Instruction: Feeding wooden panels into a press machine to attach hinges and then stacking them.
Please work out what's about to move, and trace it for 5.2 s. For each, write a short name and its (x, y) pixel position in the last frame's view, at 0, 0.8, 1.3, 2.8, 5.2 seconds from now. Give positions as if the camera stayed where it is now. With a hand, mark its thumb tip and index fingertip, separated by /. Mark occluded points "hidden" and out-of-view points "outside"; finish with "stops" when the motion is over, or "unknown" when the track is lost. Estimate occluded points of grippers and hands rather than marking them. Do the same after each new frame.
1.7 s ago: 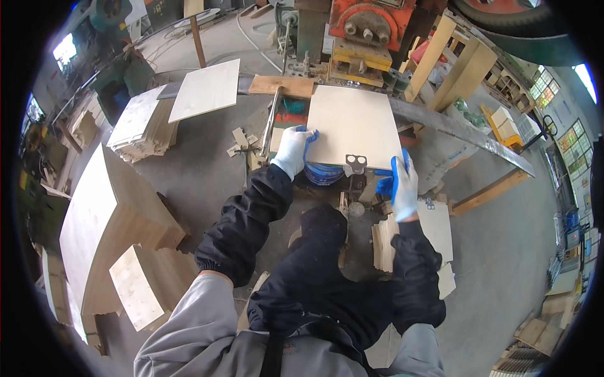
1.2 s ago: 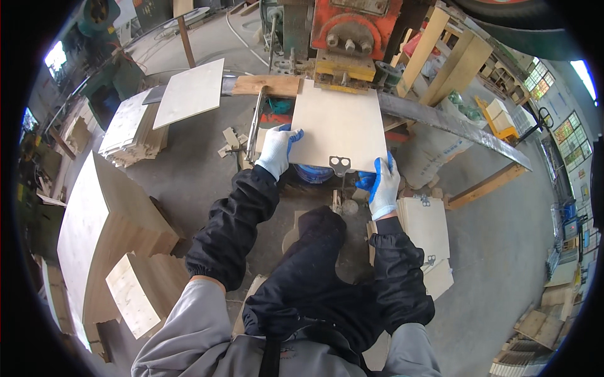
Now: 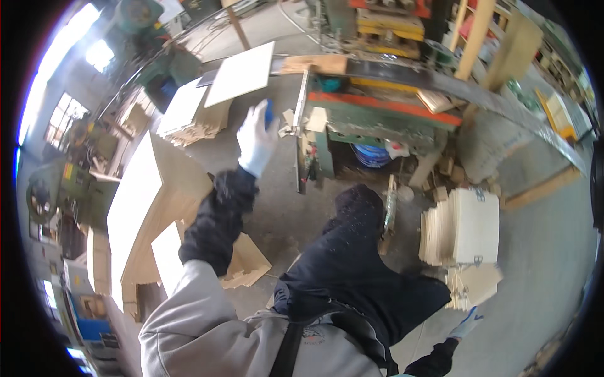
plywood panel: (242, 74) (356, 149) (389, 174) (393, 122) (494, 273)
left hand: (283, 123)/(272, 103) (334, 200)/(345, 179) (374, 240)/(389, 224) (346, 123)/(343, 101) (335, 230)/(334, 225)
right hand: (473, 309)/(481, 307) (367, 212)/(387, 183) (396, 241)/(418, 216) (440, 143)/(435, 141) (499, 311)/(511, 305)

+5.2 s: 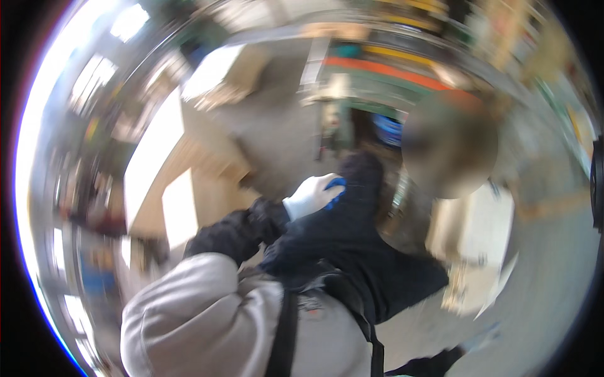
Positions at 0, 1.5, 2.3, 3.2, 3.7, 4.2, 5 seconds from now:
bundle of plain plywood panels: (182, 207) (204, 209) (209, 206) (226, 125) (275, 37) (287, 36) (283, 39)
bundle of plain plywood panels: hidden hidden hidden (208, 191) (208, 191) (208, 191) (219, 213)
left hand: (342, 191)/(343, 187) (197, 223)/(192, 222) (203, 233)/(204, 231) (196, 154)/(204, 148) (239, 31)/(247, 37) (228, 53)/(227, 52) (216, 229)/(205, 229)
right hand: (492, 329)/(505, 326) (232, 227)/(250, 218) (228, 218)/(241, 220) (242, 147)/(252, 131) (274, 36)/(283, 41) (292, 34)/(299, 40) (245, 225)/(263, 213)

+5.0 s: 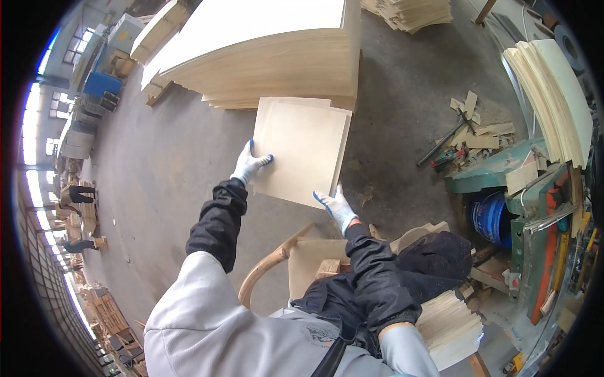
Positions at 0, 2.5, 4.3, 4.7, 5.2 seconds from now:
right hand: (320, 192)/(344, 183) outside (394, 369)/(395, 368) (443, 371)/(451, 366) (411, 369)/(419, 369)

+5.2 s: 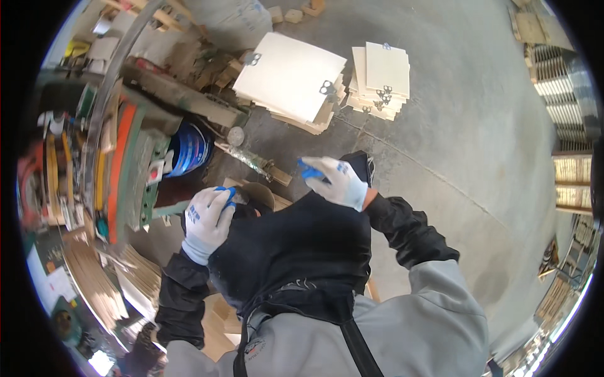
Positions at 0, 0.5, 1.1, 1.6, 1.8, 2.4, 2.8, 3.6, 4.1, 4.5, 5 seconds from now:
plywood panel: (387, 68) (387, 68) (387, 68) (392, 75) (385, 75) (381, 87) stops
small stack of hinged panels: (379, 81) (379, 81) (379, 81) (387, 86) (380, 84) (380, 92) stops
left hand: (230, 206)/(228, 192) (290, 189)/(292, 174) (408, 192)/(399, 189) (368, 71)/(352, 75) (360, 60)/(353, 60) (371, 71)/(354, 68) (371, 76)/(356, 73) (410, 108)/(399, 107) (414, 183)/(402, 178) (396, 207)/(391, 204) (352, 233)/(347, 233)
right hand: (311, 181)/(306, 160) (343, 239)/(335, 233) (413, 205)/(408, 204) (410, 81)/(419, 89) (400, 77)/(401, 79) (398, 84)/(402, 84) (396, 88)/(399, 88) (422, 120)/(423, 114) (454, 169)/(440, 157) (438, 182)/(435, 179) (417, 192)/(417, 189)

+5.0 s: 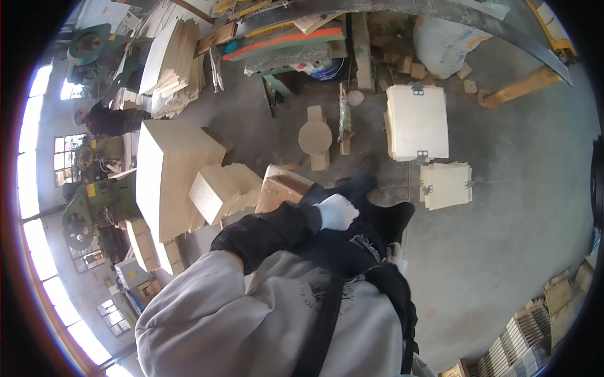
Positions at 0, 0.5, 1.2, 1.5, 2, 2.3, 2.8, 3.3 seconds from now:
wooden chair with curved armrest: (278, 193) (295, 188) (310, 184) (306, 182) (312, 177) (308, 187) (318, 195) (243, 187)
left hand: (349, 220)/(347, 217) (315, 226)/(311, 221) (281, 199)/(276, 193) (252, 132)/(254, 131) (268, 162)/(268, 160) (264, 169)/(263, 167) (270, 163)/(269, 162) (241, 105)/(240, 101)
right hand: (388, 248)/(389, 247) (354, 240)/(356, 236) (303, 194)/(303, 187) (300, 193)/(297, 191) (312, 175)/(312, 173) (305, 189)/(310, 189) (313, 187)/(316, 190) (330, 164)/(335, 158)

